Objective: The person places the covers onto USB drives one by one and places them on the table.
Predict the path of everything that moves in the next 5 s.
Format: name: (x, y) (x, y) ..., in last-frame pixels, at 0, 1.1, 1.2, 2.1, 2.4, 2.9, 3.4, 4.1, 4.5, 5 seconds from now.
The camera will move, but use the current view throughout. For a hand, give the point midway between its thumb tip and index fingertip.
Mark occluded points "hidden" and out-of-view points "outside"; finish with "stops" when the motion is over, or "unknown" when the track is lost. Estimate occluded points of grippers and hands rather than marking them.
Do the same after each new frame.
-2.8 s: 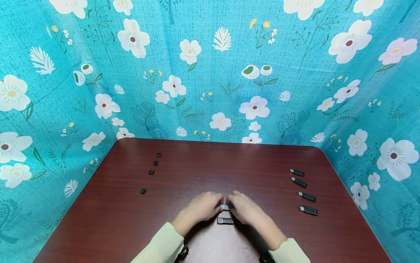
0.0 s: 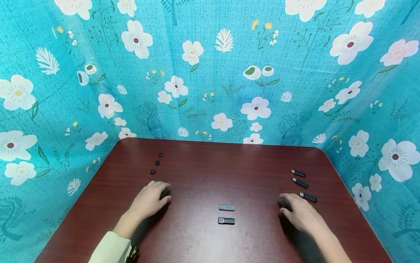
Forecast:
black USB drive: hidden hidden hidden (309, 210) (309, 210) (310, 210) (309, 210) (304, 207) (301, 206) (297, 205)
small black USB cap: hidden hidden hidden hidden (144, 190) (143, 190) (142, 188) (148, 188) (151, 189) (155, 189)
left hand: (173, 192) (158, 190) (157, 190) (151, 191) (149, 192) (147, 192) (147, 190) (152, 190) (156, 191) (161, 191)
right hand: (284, 204) (299, 207) (300, 207) (310, 209) (312, 210) (314, 211) (314, 212) (307, 208) (303, 207) (299, 206)

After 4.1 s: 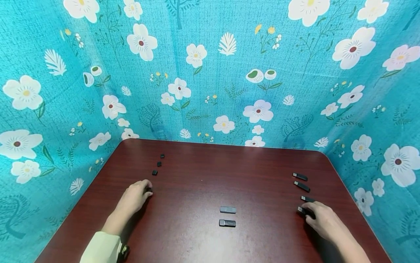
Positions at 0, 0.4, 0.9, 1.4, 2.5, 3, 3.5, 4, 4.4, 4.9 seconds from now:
black USB drive: (306, 211) (302, 210) (298, 208) (295, 208) (289, 206) (287, 205) (283, 204) (278, 203) (274, 202) (271, 201)
small black USB cap: (150, 189) (153, 190) (157, 190) (161, 190) (168, 189) (172, 190) (176, 190) (181, 190) (185, 191) (188, 191)
left hand: (153, 191) (158, 192) (163, 192) (166, 192) (173, 192) (178, 192) (182, 193) (187, 193) (190, 192) (194, 193)
right hand: (309, 212) (305, 211) (301, 210) (298, 210) (292, 207) (289, 207) (285, 206) (280, 204) (277, 203) (274, 202)

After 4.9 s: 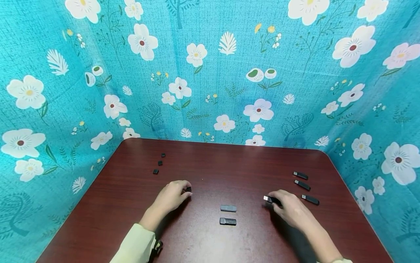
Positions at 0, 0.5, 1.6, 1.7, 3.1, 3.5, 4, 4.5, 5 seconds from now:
black USB drive: (272, 199) (267, 198) (259, 197) (258, 197) (248, 197) (246, 197) (242, 197) (239, 196) (236, 196)
small black USB cap: (188, 189) (193, 189) (201, 190) (202, 191) (213, 192) (216, 194) (218, 193) stops
left hand: (195, 192) (199, 192) (207, 192) (208, 192) (219, 194) (222, 195) (224, 195) stops
right hand: (274, 201) (270, 199) (261, 198) (261, 198) (250, 198) (248, 199) (245, 198) (242, 197) (239, 197)

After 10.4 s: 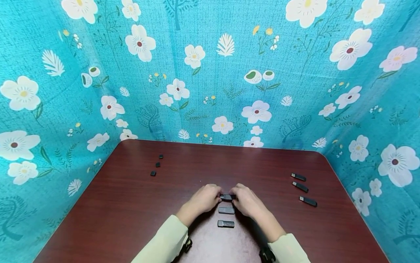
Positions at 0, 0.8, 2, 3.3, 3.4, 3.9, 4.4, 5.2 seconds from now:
left hand: (225, 198) (223, 200) (194, 184) (172, 179) (171, 179) (166, 178) (161, 175) (158, 175)
right hand: (236, 199) (235, 201) (257, 190) (280, 194) (282, 194) (290, 196) (299, 197) (311, 199)

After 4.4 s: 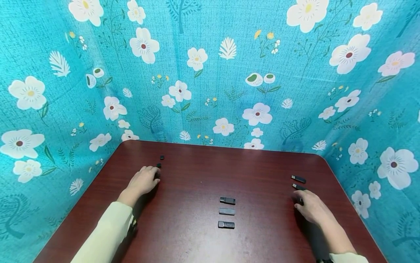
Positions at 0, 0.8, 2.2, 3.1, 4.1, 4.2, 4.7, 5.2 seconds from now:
black USB drive: hidden (309, 201) (294, 198) (282, 195) (267, 192) (265, 191) (259, 191) (253, 189)
small black USB cap: hidden (155, 174) (160, 174) (174, 176) (190, 178) (192, 179) (198, 180) (204, 180)
left hand: (162, 176) (159, 175) (165, 175) (180, 178) (196, 180) (198, 181) (203, 182) (210, 181)
right hand: (299, 199) (311, 201) (296, 199) (284, 196) (270, 193) (269, 194) (262, 192) (255, 191)

